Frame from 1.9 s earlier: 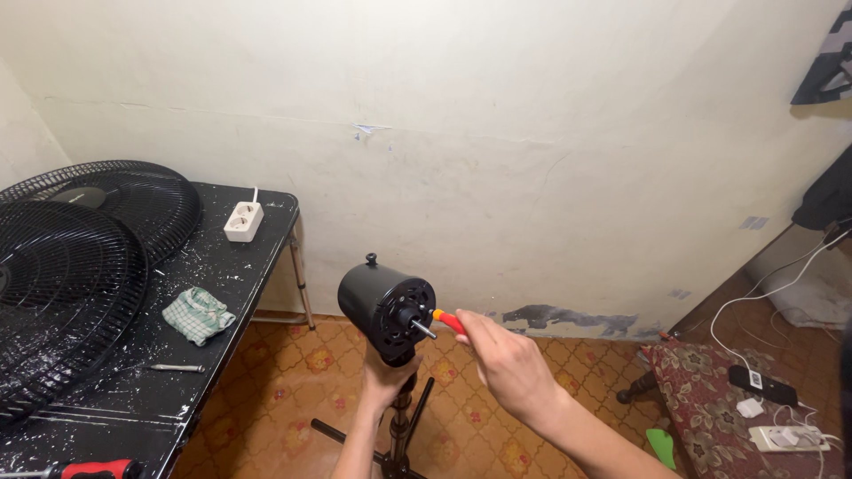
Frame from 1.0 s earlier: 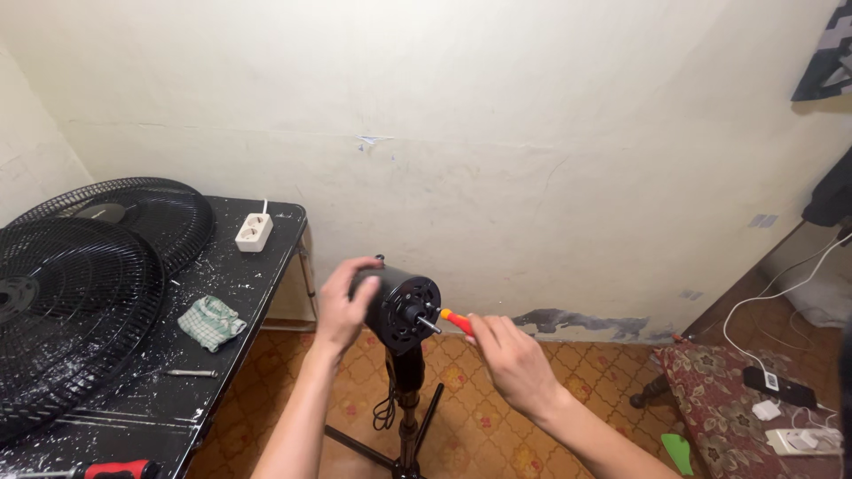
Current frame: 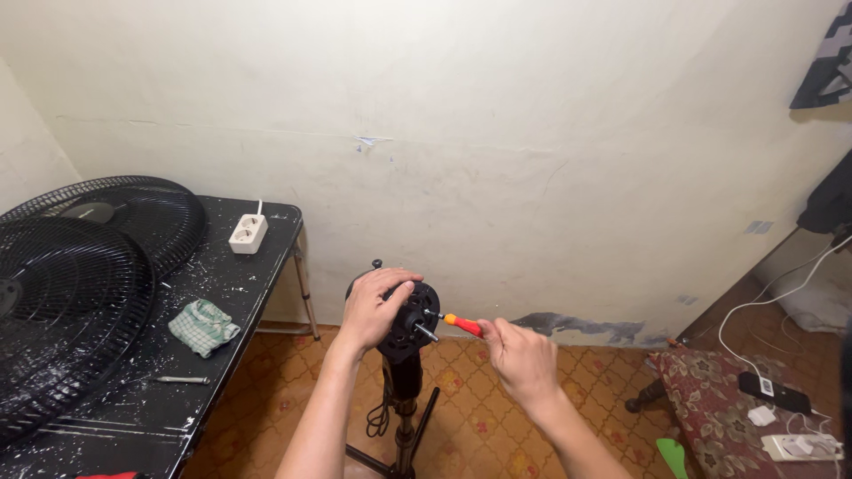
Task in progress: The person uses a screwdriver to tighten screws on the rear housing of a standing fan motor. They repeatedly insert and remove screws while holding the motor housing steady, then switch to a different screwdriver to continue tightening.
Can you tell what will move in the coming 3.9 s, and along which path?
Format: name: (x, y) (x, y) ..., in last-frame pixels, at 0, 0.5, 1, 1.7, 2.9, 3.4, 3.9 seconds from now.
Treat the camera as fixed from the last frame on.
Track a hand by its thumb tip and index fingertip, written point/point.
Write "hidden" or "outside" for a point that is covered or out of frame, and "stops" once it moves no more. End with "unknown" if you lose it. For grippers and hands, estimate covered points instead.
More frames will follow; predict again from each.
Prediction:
small red and yellow screwdriver: (459, 322) (445, 340) (450, 324) (450, 334) (458, 328) stops
left hand: (411, 284)/(416, 279) (411, 286)/(415, 281) (405, 288)/(411, 282) (408, 290)/(413, 284) (440, 325)/(449, 317) (440, 322)/(446, 314) (410, 310)/(429, 302)
right hand: (480, 323)/(499, 341) (471, 376)/(459, 345) (465, 336)/(483, 336) (466, 358)/(468, 335) (457, 344)/(495, 348) (496, 359)/(469, 321) (480, 350)/(475, 324)

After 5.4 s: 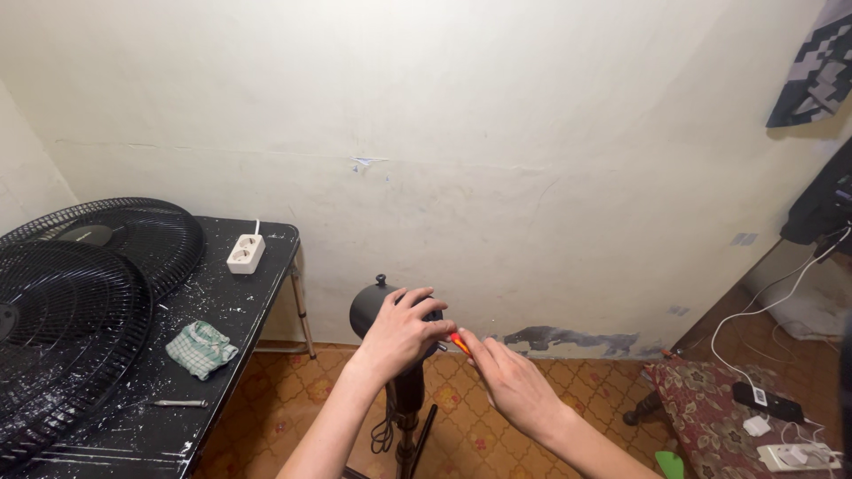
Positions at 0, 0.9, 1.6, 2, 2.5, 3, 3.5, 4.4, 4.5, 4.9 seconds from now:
left hand: (444, 336)/(449, 327) (413, 309)/(419, 293) (409, 316)/(416, 300) (406, 321)/(416, 301) (407, 320)/(414, 302) (407, 322)/(416, 303) (409, 320)/(417, 301) (431, 302)/(437, 310) stops
right hand: (483, 371)/(466, 328) (475, 335)/(480, 333) (473, 355)/(463, 334) (454, 343)/(461, 343) (461, 359)/(453, 333) (468, 361)/(450, 337) (457, 358)/(463, 344) (453, 349)/(441, 332) (453, 341)/(445, 332) (459, 351)/(453, 337)

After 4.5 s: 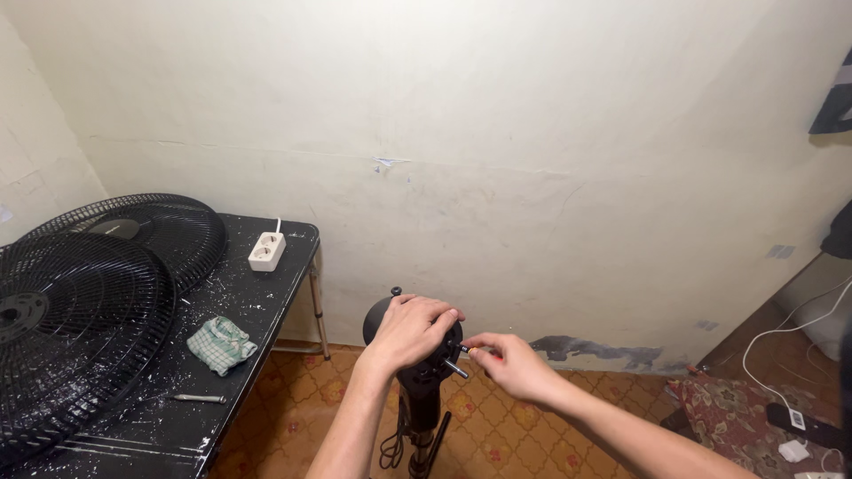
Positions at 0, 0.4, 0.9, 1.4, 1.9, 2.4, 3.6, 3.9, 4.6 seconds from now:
small red and yellow screwdriver: (477, 353) (479, 357) (472, 355) (473, 352) (475, 355) (481, 377) (479, 380) (471, 375) (464, 365)
left hand: (451, 311)/(456, 322) (449, 310)/(457, 320) (448, 310)/(455, 321) (448, 312)/(455, 324) (449, 312)/(453, 322) (448, 341)/(455, 309) (462, 306)/(450, 325) (458, 290)/(453, 321) (457, 288)/(457, 321)
right hand: (472, 353)/(464, 344) (478, 364)/(473, 349) (493, 373)/(462, 345) (471, 351)/(458, 347) (493, 376)/(458, 344) (481, 384)/(471, 356) (471, 381)/(468, 356) (463, 376)/(460, 351) (475, 380)/(461, 348)

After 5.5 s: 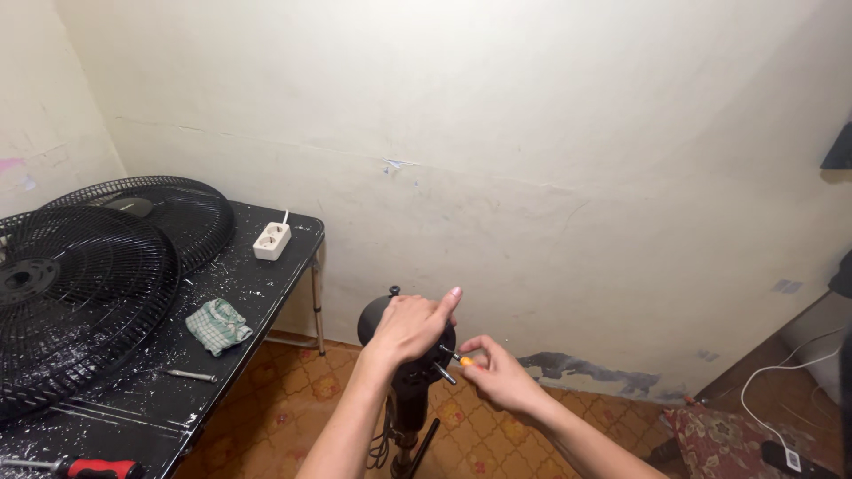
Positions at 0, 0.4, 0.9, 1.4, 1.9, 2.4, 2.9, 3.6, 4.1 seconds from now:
left hand: (456, 291)/(448, 327) (456, 292)/(448, 330) (461, 298)/(439, 336) (458, 293)/(447, 330) (458, 295)/(445, 333) (464, 301)/(434, 338) (442, 331)/(435, 290) (436, 372)/(361, 334) (434, 384)/(416, 360)
right hand: (463, 366)/(460, 351) (482, 385)/(464, 356) (463, 362)/(455, 355) (481, 375)/(458, 349) (490, 379)/(460, 351) (469, 363)/(458, 364) (479, 383)/(467, 352) (486, 374)/(462, 345) (467, 370)/(465, 355)

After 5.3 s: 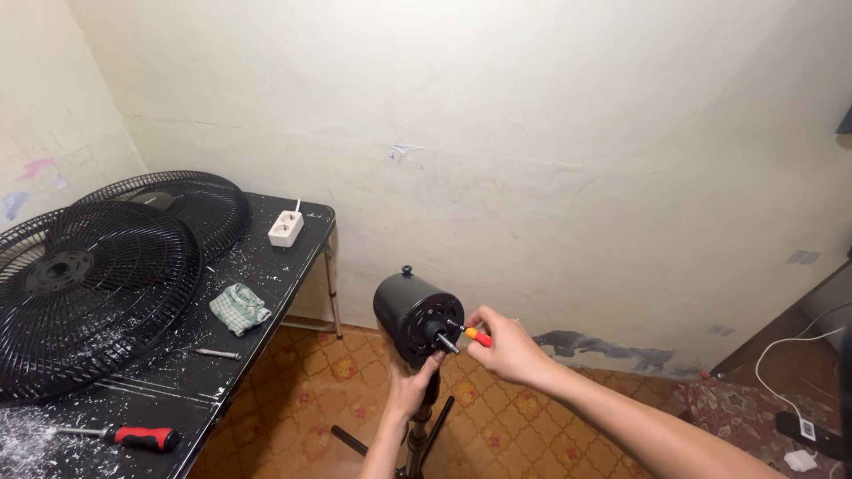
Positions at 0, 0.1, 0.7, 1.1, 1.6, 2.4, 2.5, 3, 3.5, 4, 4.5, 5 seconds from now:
small red and yellow screwdriver: (477, 335) (470, 330) (467, 330) (465, 324) (450, 388) (215, 403) (202, 395) (190, 383) (193, 387) (182, 394) stops
large red and black screwdriver: (126, 435) (126, 435) (126, 435) (126, 435) (126, 435) (126, 435) (126, 435) (126, 435) (126, 435) (127, 432) (163, 429) (432, 409)
left hand: (442, 352)/(379, 317) (444, 351)/(379, 315) (445, 349)/(379, 313) (443, 345)/(379, 309) (426, 364)/(377, 332) outside outside outside outside outside outside (185, 435)/(165, 417)
right hand: (476, 344)/(475, 328) (472, 341)/(465, 324) (486, 353)/(465, 321) (467, 327)/(457, 324) (449, 392)/(441, 369) (211, 407)/(205, 394) (200, 401)/(186, 384) (193, 389)/(185, 377) (194, 392)/(195, 364) (139, 453)/(144, 410) (172, 441)/(174, 417) (438, 429)/(446, 403)

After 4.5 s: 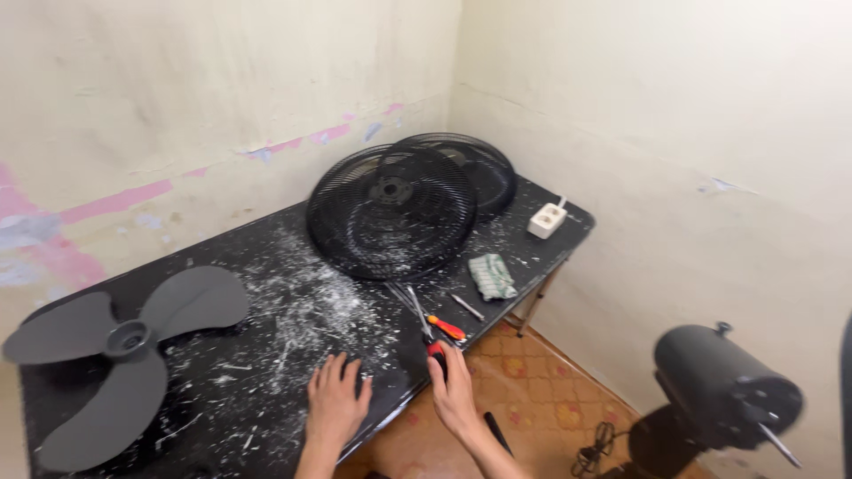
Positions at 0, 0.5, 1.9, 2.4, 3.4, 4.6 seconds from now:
large red and black screwdriver: (433, 346) outside outside outside outside outside
left hand: (367, 380)/(354, 360) (448, 361)/(442, 339) (769, 402)/(766, 400) (783, 371)/(758, 391) (779, 368)/(755, 390) (778, 367)/(749, 388)
right hand: (432, 359)/(438, 341) outside outside outside outside outside

